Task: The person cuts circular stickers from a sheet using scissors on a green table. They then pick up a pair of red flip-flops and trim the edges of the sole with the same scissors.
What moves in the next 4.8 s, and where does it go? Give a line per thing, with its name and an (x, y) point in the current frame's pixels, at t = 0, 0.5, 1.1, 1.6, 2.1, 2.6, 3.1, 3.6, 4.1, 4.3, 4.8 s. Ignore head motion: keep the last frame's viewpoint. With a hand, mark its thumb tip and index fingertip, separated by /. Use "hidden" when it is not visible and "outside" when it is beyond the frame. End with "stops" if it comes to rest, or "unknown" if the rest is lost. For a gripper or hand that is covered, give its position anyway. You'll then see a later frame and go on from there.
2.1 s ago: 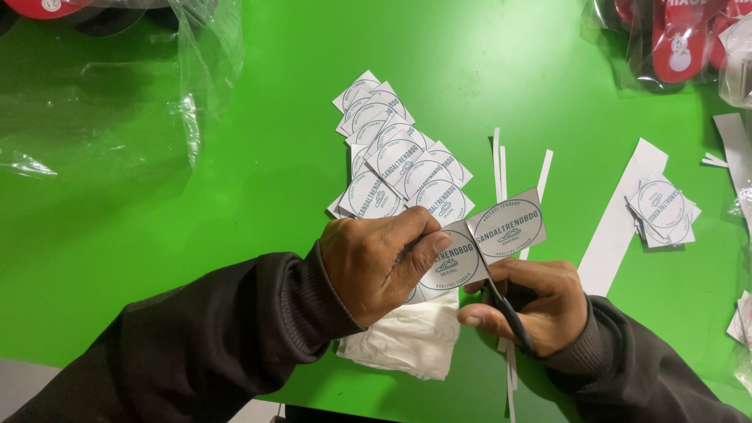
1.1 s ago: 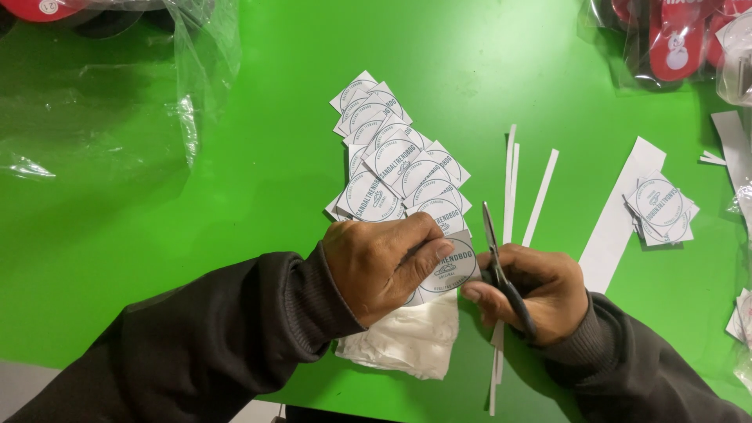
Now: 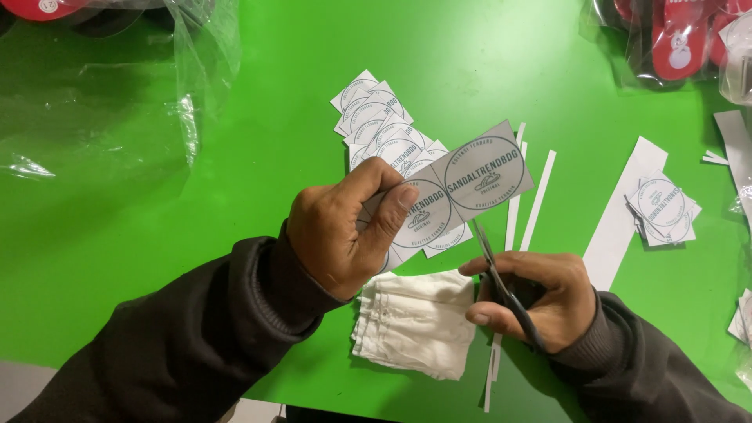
strip of printed stickers: (444, 195) (454, 216) (455, 218) (455, 218) (455, 217) (456, 218) (460, 226) (461, 226) (462, 227) (462, 228) (466, 239)
left hand: (408, 196)/(396, 210) (423, 215)/(408, 223) (424, 216)/(410, 223) (424, 216)/(410, 223) (424, 215)/(411, 223) (423, 216)/(411, 224) (430, 224)/(416, 230) (430, 226)/(417, 230) (431, 225)/(418, 232) (432, 226)/(417, 229) (437, 234)/(423, 237)
right hand: (468, 318)/(466, 273) (461, 322)/(461, 281) (462, 325)/(461, 282) (463, 324)/(462, 282) (465, 325)/(466, 286) stops

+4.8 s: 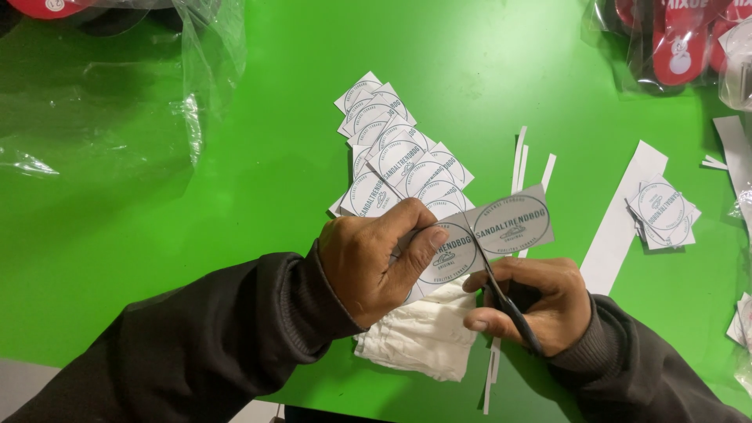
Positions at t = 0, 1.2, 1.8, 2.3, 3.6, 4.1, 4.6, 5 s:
strip of printed stickers: (470, 241) (469, 249) (456, 256) (447, 260) (457, 201) (463, 214) stops
square sticker with round logo: hidden (512, 229) (510, 231) (461, 207) stops
left hand: (441, 235)/(427, 239) (447, 243)/(433, 246) (448, 247)/(433, 249) (446, 241)/(430, 241) (425, 214)/(403, 232) (434, 224)/(410, 243) stops

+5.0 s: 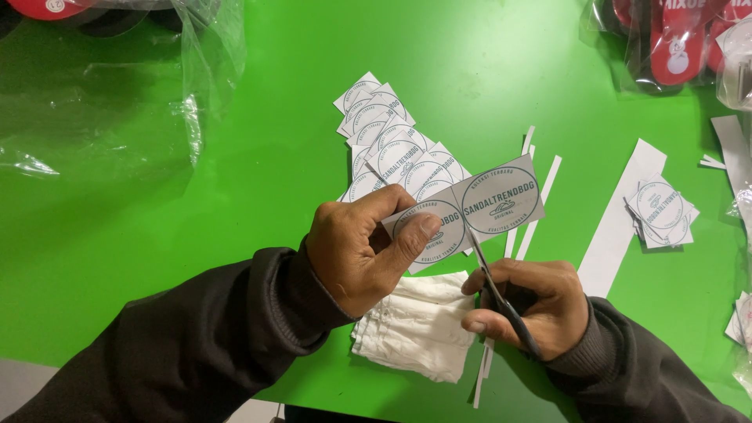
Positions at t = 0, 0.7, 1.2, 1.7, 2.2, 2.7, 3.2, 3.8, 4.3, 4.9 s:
strip of printed stickers: (462, 213) (462, 211) (469, 226) (470, 227) (462, 232) (467, 242) (467, 241) (470, 253) (470, 252) (449, 262)
left hand: (433, 224)/(410, 242) (432, 222)/(409, 241) (440, 233)/(417, 247) (441, 235)/(418, 248) (441, 234)/(423, 245) (444, 242)/(427, 252) (445, 243)/(425, 251) (450, 250)/(437, 258) stops

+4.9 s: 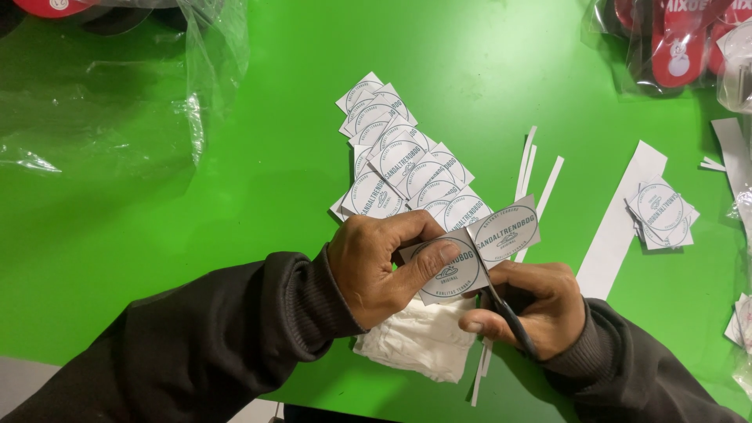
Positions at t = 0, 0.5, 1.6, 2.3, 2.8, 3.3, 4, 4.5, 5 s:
black-handled scissors: (496, 301) (495, 298) (577, 275) (557, 270) (589, 266) stops
strip of printed stickers: (451, 263) (445, 262) (433, 217) (433, 217) (432, 199) (424, 177) (418, 204) (409, 211) (408, 181)
square sticker with round logo: (505, 233) (470, 250) (470, 250) (470, 250) (434, 241) hidden hidden hidden hidden
large pile of cut stickers: (401, 162) (401, 162) (409, 187) (416, 200) (415, 194) (422, 188) (416, 212) (406, 218) (417, 180)
left hand: (455, 251)/(438, 260) (454, 248)/(438, 252) (408, 188)/(366, 115) (401, 244)/(400, 136) (376, 230)/(378, 137) (390, 190)/(388, 138) (393, 227)/(403, 143) (397, 229)/(392, 141) (406, 190)/(391, 173)
right hand: (464, 325)/(478, 302) (463, 322)/(465, 293) (556, 315)/(576, 248) (572, 313)/(577, 241) (459, 239)/(409, 127) (437, 218)/(404, 136) (425, 223)/(408, 180) (420, 229)/(396, 189) (432, 188)/(441, 134)

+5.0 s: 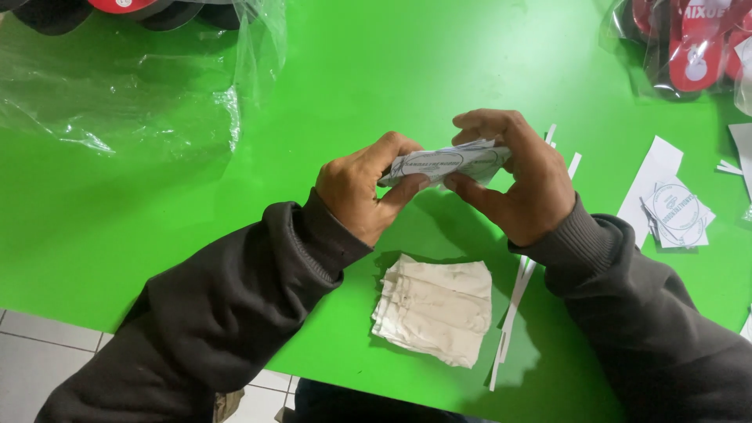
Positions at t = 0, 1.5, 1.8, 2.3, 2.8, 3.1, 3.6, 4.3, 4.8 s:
large pile of cut stickers: (442, 165) (430, 177) (425, 176) (430, 178) (421, 179) (413, 175) (499, 180) (720, 217) (712, 237)
wide white paper strip: (643, 194) (643, 194) (643, 194) (643, 194) (643, 194) (643, 194) (643, 194) (643, 194) (657, 226)
left hand: (430, 175)/(416, 160) (417, 189)/(429, 131) (417, 189)/(423, 134) (417, 187)/(424, 137) (419, 181)/(427, 130) (413, 183)/(420, 127) (435, 202)/(429, 136) (444, 213)/(441, 154) (445, 213)/(443, 155)
right hand: (454, 177)/(465, 124) (440, 184)/(461, 95) (438, 198)/(452, 134) (453, 207)/(487, 125) (440, 193)/(442, 140) (428, 206)/(436, 149) (491, 187)/(485, 174) (675, 207)/(685, 167) (629, 211)/(654, 122)

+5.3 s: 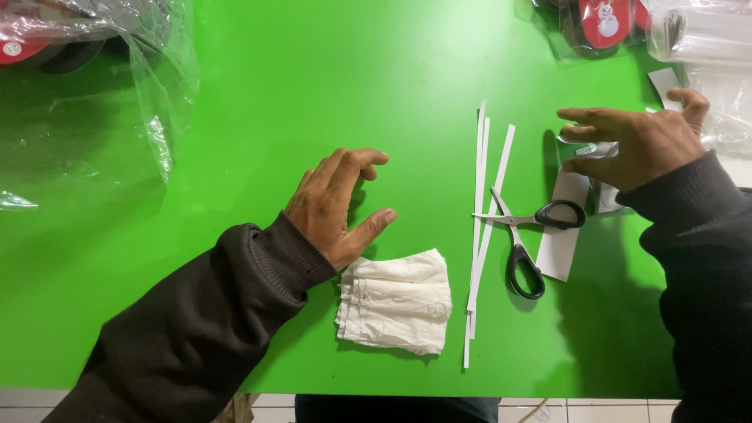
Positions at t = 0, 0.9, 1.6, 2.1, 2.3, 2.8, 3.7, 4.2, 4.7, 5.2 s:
black-handled scissors: (523, 229) (523, 229) (523, 229) (523, 229) (523, 229) (523, 229) (538, 231) (430, 165) (418, 162) (420, 160)
bunch of thin white paper strips: (481, 236) (481, 236) (474, 220) (473, 212) (469, 223) (481, 204) (506, 159) (532, 298) (563, 379) (572, 356)
wide white paper strip: (569, 200) (530, 136) (527, 145) (508, 152) (519, 144) (524, 146) (547, 176) hidden hidden hidden
left hand: (390, 212)/(381, 166) (397, 219)/(387, 182) (399, 222)/(386, 186) (399, 224)/(386, 187) (398, 223)/(387, 187) (402, 224)/(391, 187) (510, 204)/(494, 214) (393, 177)/(386, 174) (381, 176)/(376, 174) (384, 174)/(379, 172)
right hand: (576, 167)/(567, 109) (521, 141)/(503, 98) (509, 165)/(500, 157) (512, 131)/(503, 133) (511, 155)/(500, 145) (510, 143)/(500, 137) (520, 165)/(491, 139) (552, 306)/(527, 273) outside/(552, 373) (608, 387)/(612, 398)

